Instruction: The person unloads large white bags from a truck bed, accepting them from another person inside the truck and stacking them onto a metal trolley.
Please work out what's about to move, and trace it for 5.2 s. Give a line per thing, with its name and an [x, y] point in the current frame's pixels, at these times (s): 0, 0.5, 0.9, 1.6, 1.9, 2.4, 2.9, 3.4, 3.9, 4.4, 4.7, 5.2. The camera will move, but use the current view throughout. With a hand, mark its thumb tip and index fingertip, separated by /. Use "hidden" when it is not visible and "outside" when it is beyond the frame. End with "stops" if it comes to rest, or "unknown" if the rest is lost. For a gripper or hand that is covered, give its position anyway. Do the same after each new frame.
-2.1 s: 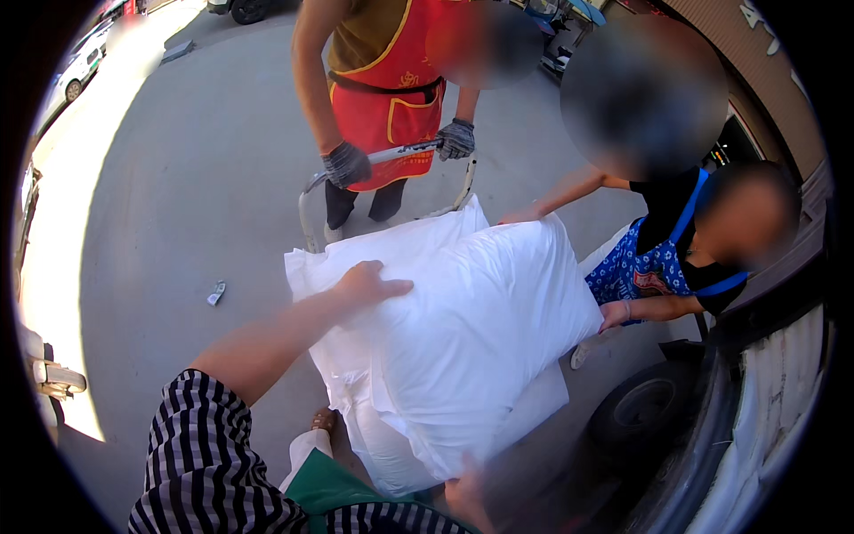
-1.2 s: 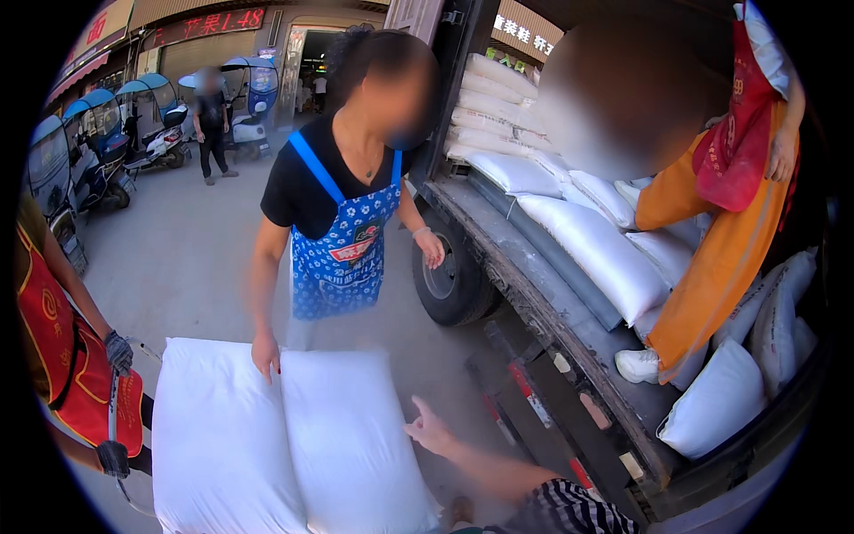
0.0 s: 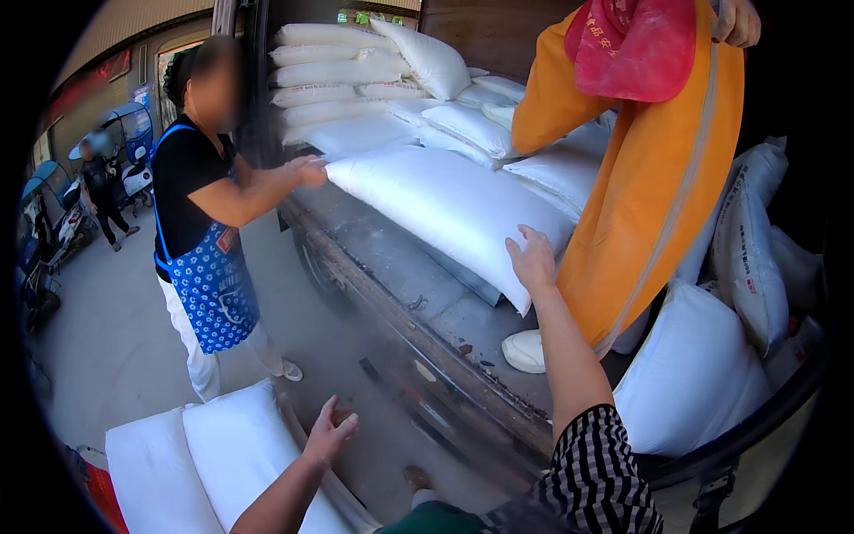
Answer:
large white bag: [454, 211] [472, 220] [464, 227] [431, 242] [404, 274] [266, 463] [258, 496] [256, 493] [260, 480] [253, 485] [255, 496] [255, 496]
left hand: [354, 418]/[335, 400] [535, 286]/[540, 301] [546, 289]/[545, 296] [534, 320]/[541, 320] [523, 365]/[528, 363] outside outside outside outside outside outside outside
right hand: [512, 244]/[525, 229] [565, 209]/[575, 216] [558, 205]/[566, 214] [541, 215]/[547, 222] [527, 221]/[531, 229] [377, 454]/[386, 450] outside outside outside [383, 533]/[385, 528] [448, 517]/[450, 517] [473, 530]/[475, 529]

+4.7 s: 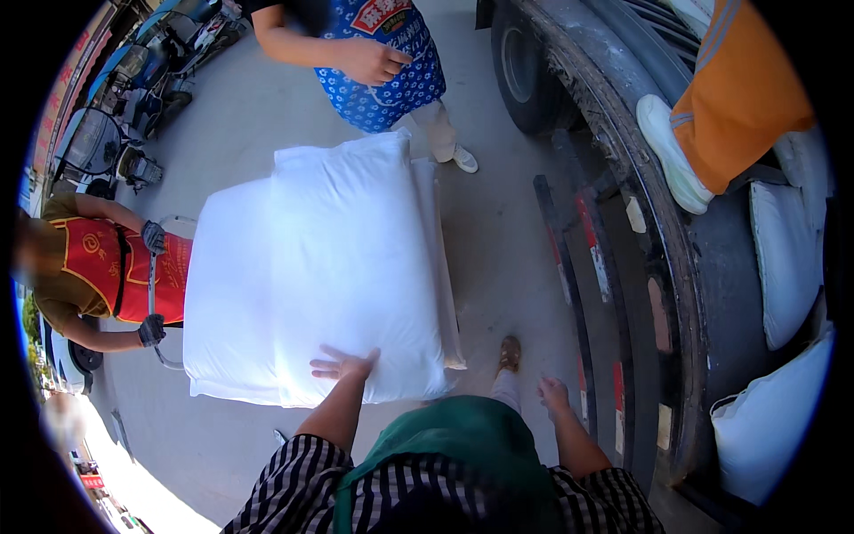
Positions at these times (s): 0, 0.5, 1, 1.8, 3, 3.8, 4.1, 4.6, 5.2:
white bag with printed label: hidden hidden hidden hidden [622, 30] [425, 117] [180, 262] [176, 279] [253, 247]
left hand: [377, 354]/[319, 347] [334, 379]/[295, 360] [317, 376]/[285, 367] [484, 132]/[449, 111] [523, 31]/[503, 49] [364, 84]/[359, 111] [211, 171]/[205, 179] [217, 260]/[203, 252] [251, 326]/[230, 321]
right hand: [538, 379]/[537, 380] [550, 408]/[550, 407] [582, 328]/[578, 322] [746, 86]/[749, 99] [657, 138]/[655, 138] [522, 240]/[537, 206] [272, 358]/[278, 353] [263, 379]/[273, 378] [459, 213]/[468, 223]

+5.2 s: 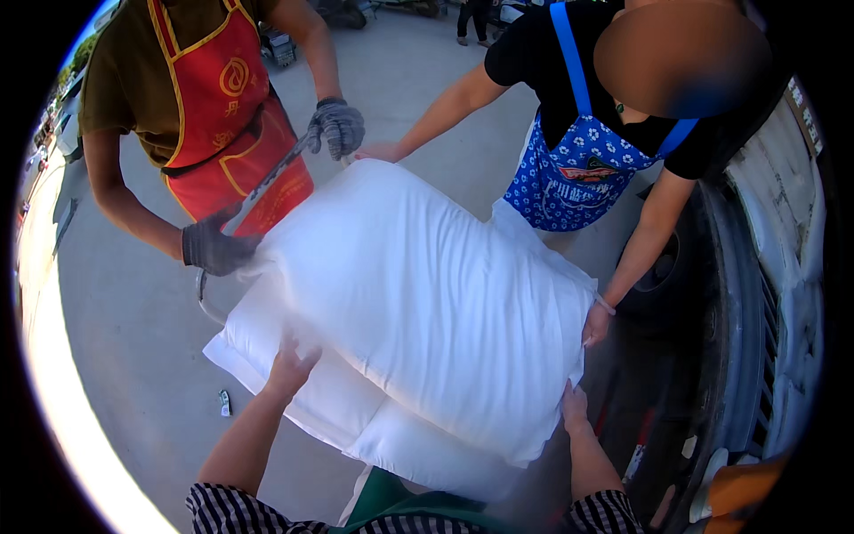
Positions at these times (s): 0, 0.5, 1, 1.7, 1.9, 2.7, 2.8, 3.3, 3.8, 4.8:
white bag with printed label: [427, 307] [431, 312] [394, 325] [400, 320] [417, 304] [516, 289] stops
large white bag: hidden hidden hidden [760, 385] [760, 385] [740, 369] [729, 375] [728, 395] [730, 393] [654, 398]
left hand: [322, 352]/[291, 319] [417, 381]/[413, 377] [347, 345]/[351, 355] [356, 429]/[359, 419] [362, 418]/[362, 402] [535, 428]/[533, 389] [605, 442]/[600, 416] [699, 471]/[686, 473] [680, 430]/[674, 438] [518, 441]/[466, 422]
right hand: [571, 377]/[564, 383] [571, 375]/[561, 379] [501, 419]/[491, 415] [505, 409]/[509, 411] [526, 368]/[547, 368] [766, 419]/[773, 437] [765, 420]/[770, 439] [765, 438]/[772, 450] [780, 438]/[779, 433] [619, 447]/[600, 445]

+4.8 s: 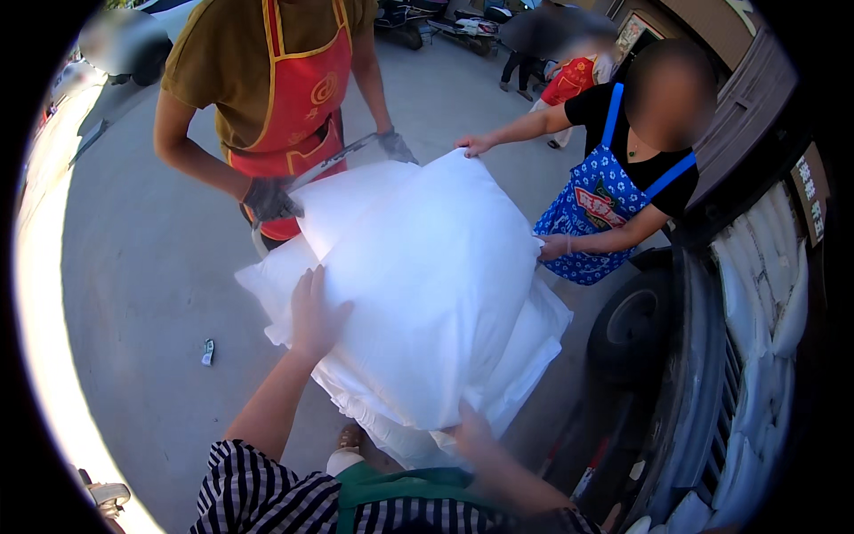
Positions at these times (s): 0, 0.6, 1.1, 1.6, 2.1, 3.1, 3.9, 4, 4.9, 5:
large white bag: [527, 347] [527, 347] [504, 405] [494, 388] [445, 344] [398, 213] [475, 174] [475, 183] [484, 153] [480, 154]
white bag with printed label: [340, 200] [340, 200] [481, 329] [473, 323] [442, 299] [423, 257] [477, 249] [482, 243] [466, 224] [468, 224]
large white bag: [427, 287] [404, 265] [394, 257] [388, 244] [389, 212] [405, 168] [465, 167] [470, 168] [490, 150] [492, 146]
metal trolley: [327, 164] [327, 164] [327, 164] [327, 164] [357, 132] [402, 91] [472, 99] [478, 100] [511, 91] [514, 92]
left hand: [343, 300]/[315, 265] [357, 282]/[319, 250] [386, 339]/[346, 286] [355, 329]/[320, 269] [338, 279]/[320, 217] [340, 215]/[343, 157] [403, 199]/[411, 150] [410, 203]/[418, 155] [417, 131]/[437, 94] [420, 125]/[441, 91]
right hand: [457, 394]/[444, 392] [410, 362]/[422, 355] [430, 382]/[445, 336] [403, 375]/[420, 325] [378, 340]/[405, 295] [358, 279]/[390, 247] unknown

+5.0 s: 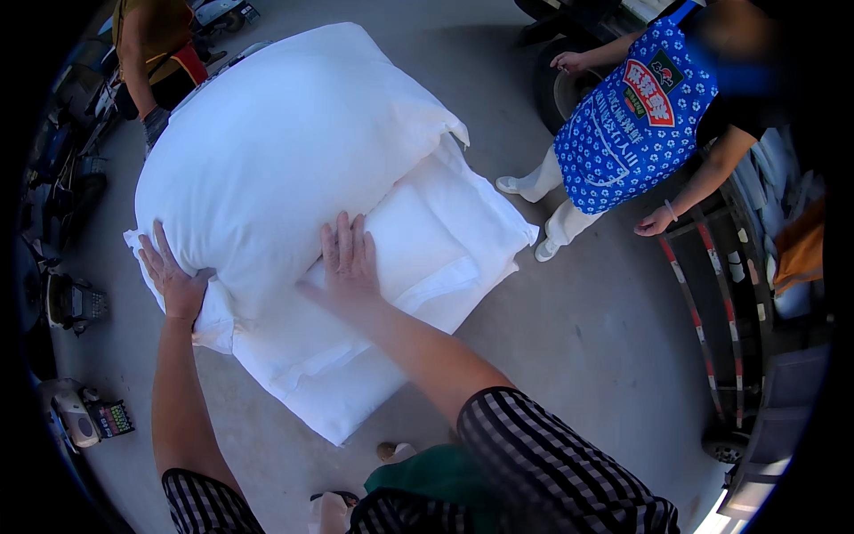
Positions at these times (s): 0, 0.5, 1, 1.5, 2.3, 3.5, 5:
large white bag: [374, 374] [346, 321] [345, 333] [335, 300] [329, 246] [304, 162] [276, 101]
white bag with printed label: [394, 274] [404, 221] [368, 243] [360, 207] [333, 190] [312, 117] [284, 75]
large white bag: [287, 163] [322, 118] [300, 124] [321, 99] [318, 84] [305, 39] [282, 24]
metal trolley: [213, 76] [236, 35] [250, 20] [261, 9] outside outside outside
left hand: [203, 270]/[156, 222] [228, 184]/[198, 128] [208, 194]/[177, 134] [224, 170]/[190, 134] [230, 147]/[202, 116] [225, 85]/[203, 75] [214, 66]/[199, 58]
right hand: [305, 287]/[329, 222] [333, 231]/[364, 170] [323, 247]/[337, 180] [315, 223]/[331, 170] [361, 187]/[378, 152] [331, 113]/[347, 88] [295, 72]/[305, 55]

